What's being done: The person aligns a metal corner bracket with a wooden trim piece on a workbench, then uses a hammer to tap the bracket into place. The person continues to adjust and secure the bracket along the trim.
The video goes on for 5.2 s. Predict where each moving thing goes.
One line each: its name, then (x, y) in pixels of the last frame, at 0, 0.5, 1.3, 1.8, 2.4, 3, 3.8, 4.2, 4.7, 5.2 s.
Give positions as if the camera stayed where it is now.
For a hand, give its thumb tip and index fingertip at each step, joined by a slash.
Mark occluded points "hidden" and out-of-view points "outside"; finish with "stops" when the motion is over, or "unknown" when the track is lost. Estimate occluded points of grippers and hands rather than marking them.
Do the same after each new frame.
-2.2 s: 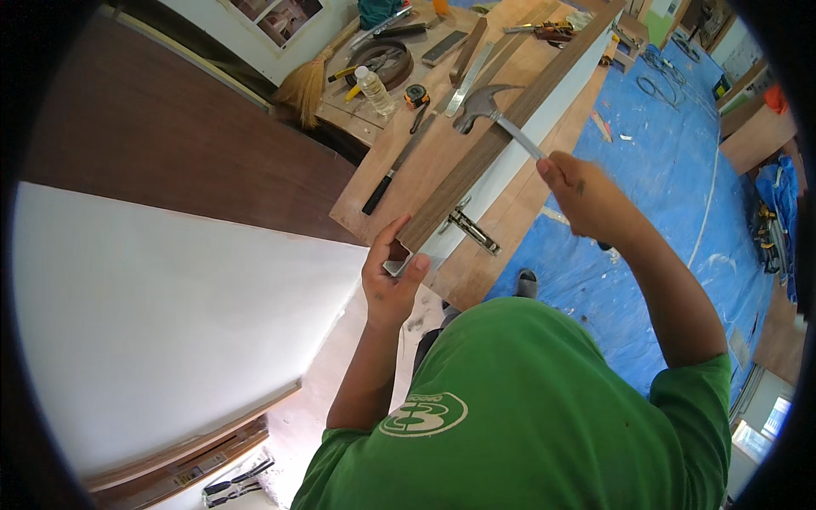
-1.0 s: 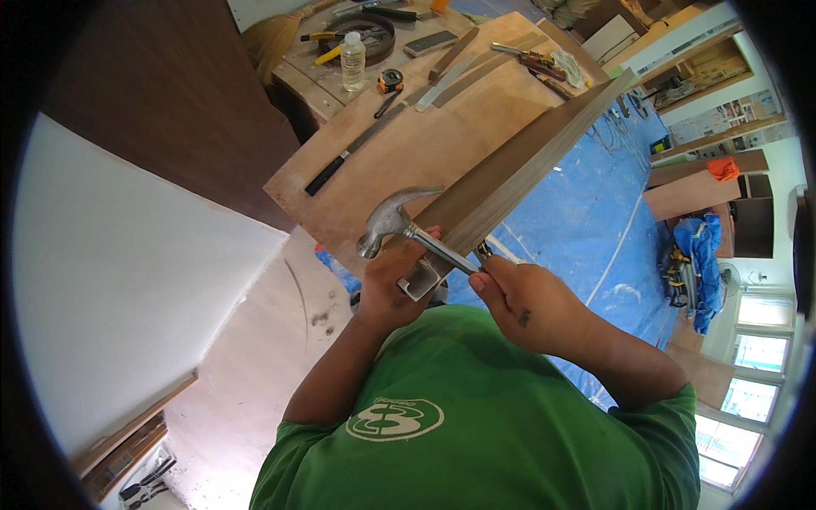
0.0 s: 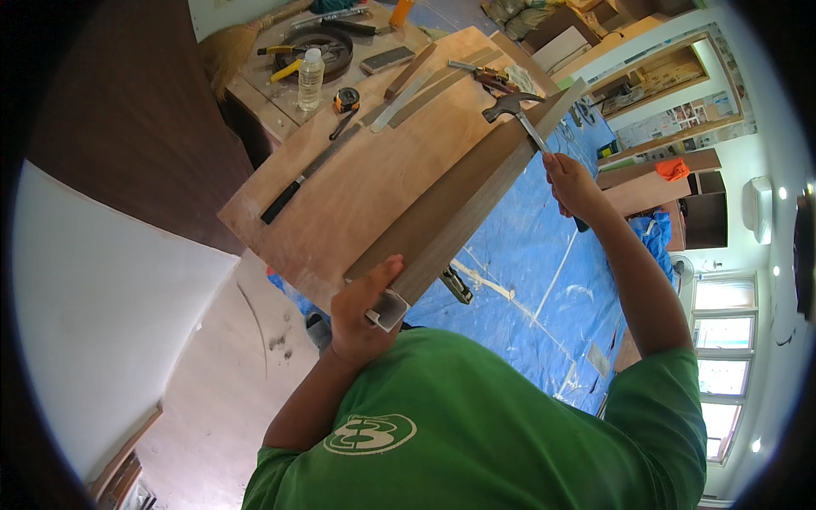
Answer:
steel claw hammer: (534, 135) (544, 120) (535, 124) (501, 192) (448, 297) (497, 226) (546, 118) (487, 169) (455, 212) (533, 132)
brown and white cabinet door with hinges and metal edge trim: (469, 198) (460, 198) (444, 204) (436, 217) (454, 213) (485, 203) (493, 180) (482, 177) (473, 180) (476, 182)
left hand: (404, 297)/(396, 261) (406, 302)/(405, 265) (410, 324)/(414, 271) (414, 329)/(420, 274) (431, 324)/(429, 287) (431, 348)/(438, 297) (408, 315)/(398, 277) (386, 302)/(370, 257) (386, 304)/(375, 287) (378, 312)/(374, 287)
right hand: (543, 154)/(549, 181) (548, 122)/(556, 150) (541, 125)/(555, 163) (509, 201)/(527, 247) (456, 312)/(473, 351) (504, 243)/(510, 279) (551, 124)/(554, 161) (502, 181)/(499, 218) (471, 229)/(477, 260) (540, 138)/(535, 174)

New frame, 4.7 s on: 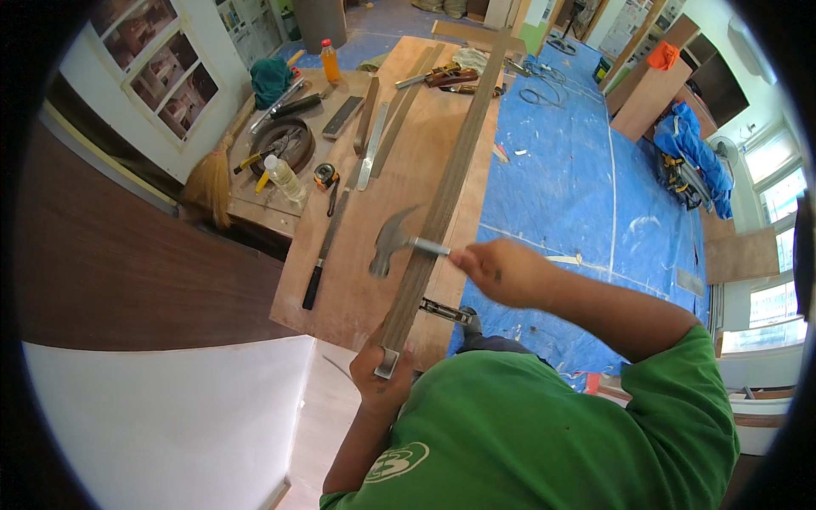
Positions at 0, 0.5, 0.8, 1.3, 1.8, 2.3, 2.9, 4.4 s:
steel claw hammer: (433, 247) (485, 121) (481, 105) (472, 113) (461, 138) (462, 150) (484, 81) (490, 60)
brown and white cabinet door with hinges and metal edge trim: (444, 204) (451, 202) (447, 188) (472, 171) (472, 164) (462, 160) (458, 147) (478, 131)
left hand: (412, 347)/(398, 336) (409, 355)/(398, 336) (404, 361)/(373, 318) (449, 219)/(428, 175) (450, 188)/(444, 155) (453, 193)/(452, 158) (452, 205)/(455, 161) (478, 111)/(475, 78)
right hand: (450, 258)/(478, 277) (492, 123)/(511, 157) (492, 108)/(509, 142) (485, 123)/(492, 144) (480, 149)/(484, 166) (480, 153)/(495, 179) (495, 84)/(510, 112) (505, 62)/(510, 74)

